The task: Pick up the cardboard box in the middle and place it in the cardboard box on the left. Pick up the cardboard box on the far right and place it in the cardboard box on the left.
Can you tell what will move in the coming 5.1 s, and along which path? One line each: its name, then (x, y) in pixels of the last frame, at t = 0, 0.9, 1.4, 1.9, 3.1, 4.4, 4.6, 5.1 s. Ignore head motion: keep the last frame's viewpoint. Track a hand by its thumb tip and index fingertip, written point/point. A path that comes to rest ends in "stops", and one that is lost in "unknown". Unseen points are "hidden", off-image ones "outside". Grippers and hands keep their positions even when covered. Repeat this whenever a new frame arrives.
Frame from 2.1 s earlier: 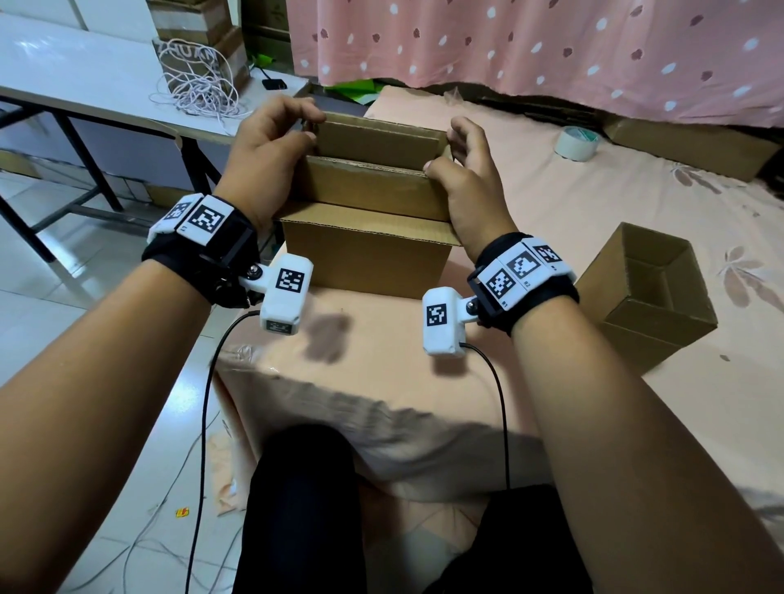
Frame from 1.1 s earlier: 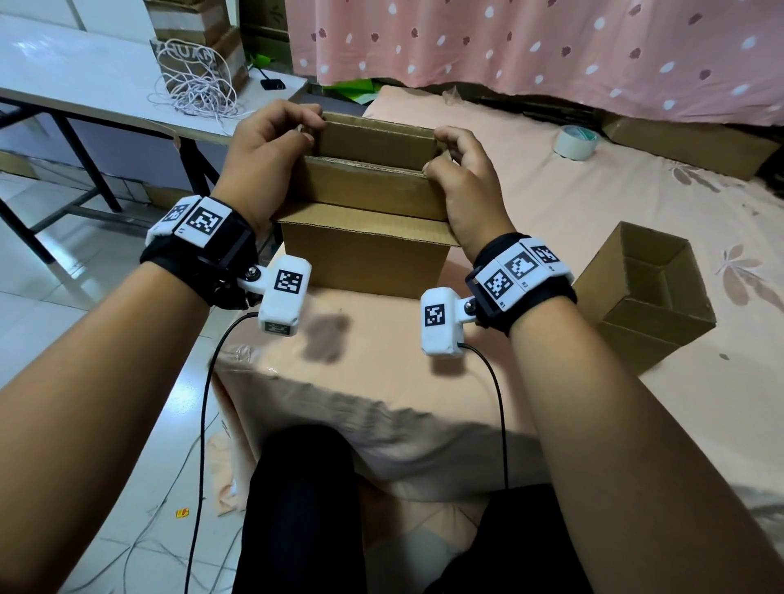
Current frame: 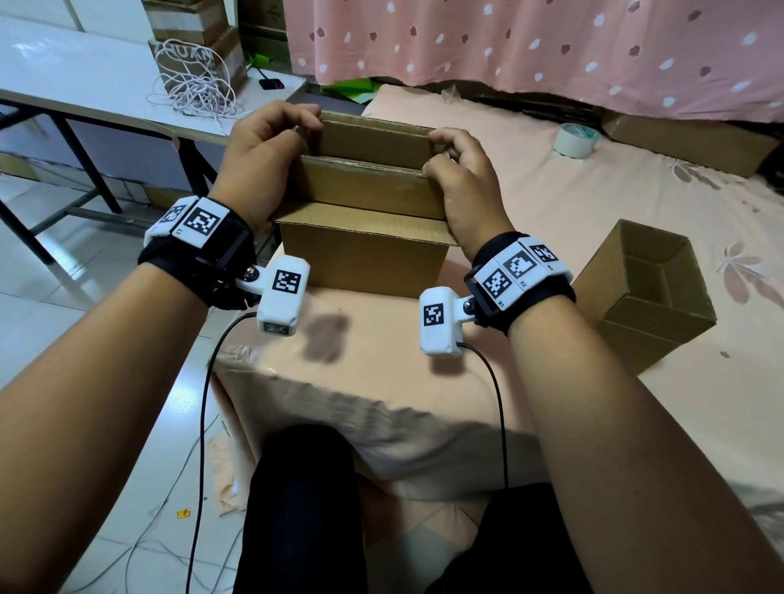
medium cardboard box: (370, 175) (369, 175) (366, 171) (426, 174) stops
small cardboard box: (641, 298) (641, 298) (641, 298) (641, 298) (641, 298) (647, 305) (646, 315) (651, 326)
left hand: (299, 146)/(321, 132) (294, 148)/(319, 133) (298, 142)/(323, 130) (290, 168)/(279, 140) (660, 253)/(658, 244) (670, 335)/(626, 294) (670, 350)/(627, 295) (647, 359)/(601, 277)
right hand: (425, 164)/(419, 141) (427, 163)/(407, 150) (427, 158)/(407, 164) (482, 180)/(482, 154) (704, 273)/(681, 256) (697, 298)/(707, 268) (711, 302)/(709, 286) (717, 346)/(695, 326)

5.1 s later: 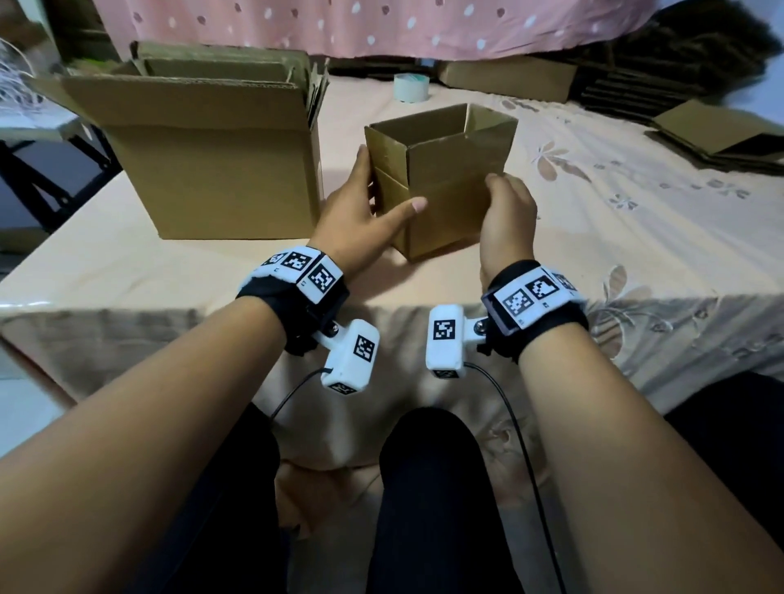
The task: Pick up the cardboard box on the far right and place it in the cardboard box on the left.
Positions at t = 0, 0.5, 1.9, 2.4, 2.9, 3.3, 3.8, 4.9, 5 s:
small cardboard box: (441, 181) (461, 75) outside outside outside outside outside (205, 15) (211, 17)
left hand: (428, 199)/(386, 145) (395, 79)/(365, 36) outside outside outside outside outside/(109, 31) (124, 2)/(151, 54) (127, 3)/(148, 42)
right hand: (489, 181)/(477, 175) (521, 113)/(514, 83) (239, 0)/outside (246, 29)/outside (251, 35)/outside (235, 26)/outside (231, 43)/(273, 5) (250, 58)/(278, 50) (249, 59)/(282, 55)

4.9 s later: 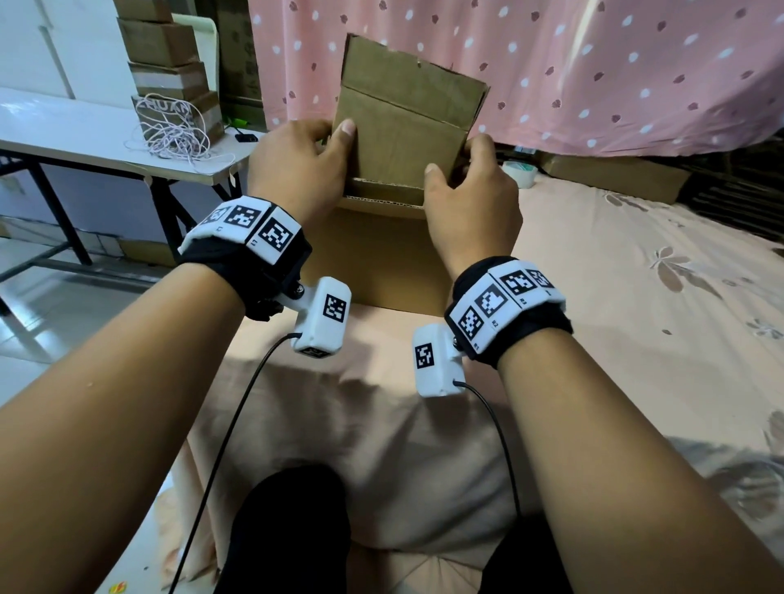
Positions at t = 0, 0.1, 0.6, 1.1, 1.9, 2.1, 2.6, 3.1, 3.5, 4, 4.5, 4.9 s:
small cardboard box: (404, 122) (409, 125) (406, 133) (404, 135) (398, 136) (395, 137) (393, 146) (394, 148) (393, 154) (393, 162) (391, 175) (390, 180)
left hand: (349, 111)/(345, 147) (352, 113)/(348, 138) (370, 134)/(347, 161) (335, 160)/(333, 175) (340, 164)/(327, 193) (341, 166)/(328, 197) (344, 168)/(331, 184) (354, 171)/(323, 70) (349, 171)/(327, 88) (343, 169)/(332, 107) (345, 169)/(345, 162) (343, 171)/(340, 187)
right hand: (436, 162)/(458, 155) (436, 162)/(459, 159) (442, 163)/(457, 160) (444, 175)/(457, 161) (438, 184)/(449, 167) (436, 182)/(448, 171) (438, 188)/(453, 172) (433, 188)/(471, 103) (436, 187)/(463, 121) (437, 184)/(450, 141) (443, 191)/(441, 210) (444, 196)/(450, 221)

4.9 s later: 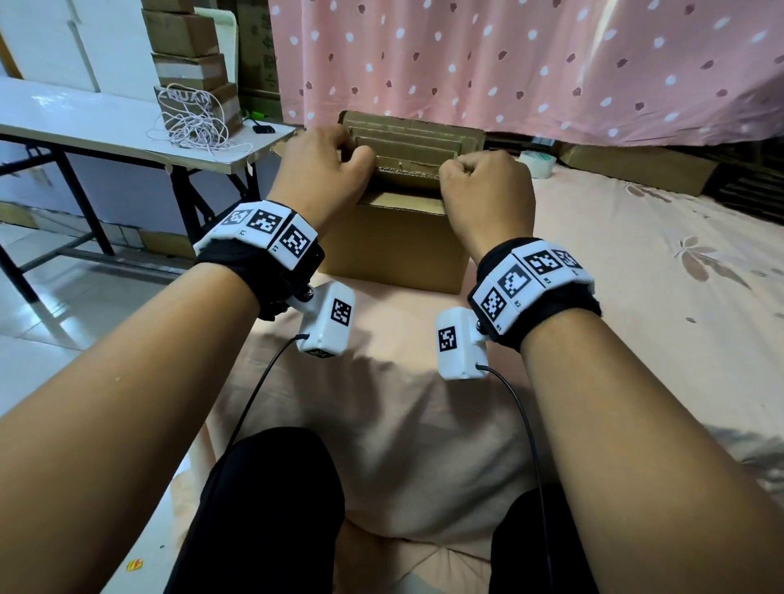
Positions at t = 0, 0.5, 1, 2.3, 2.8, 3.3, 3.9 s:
large cardboard box: (396, 239) (396, 239) (403, 208) (434, 229) (489, 229) (489, 225) (502, 247)
medium cardboard box: (404, 180) (404, 180) (411, 122) (446, 129) (528, 114) (529, 110) (544, 133)
small cardboard box: (407, 157) (410, 136) (409, 127) (440, 139) (489, 134) (491, 133) (499, 152)
left hand: (360, 147)/(357, 165) (370, 84)/(298, 33) (350, 115)/(332, 140) (388, 157)/(366, 153) (426, 122)/(437, 132) (431, 127)/(431, 141) (444, 153)/(441, 162)
right hand: (461, 173)/(467, 198) (482, 136)/(573, 81) (466, 177)/(469, 171) (523, 183)/(489, 209) (589, 164)/(545, 177) (588, 168)/(534, 186) (602, 190)/(540, 204)

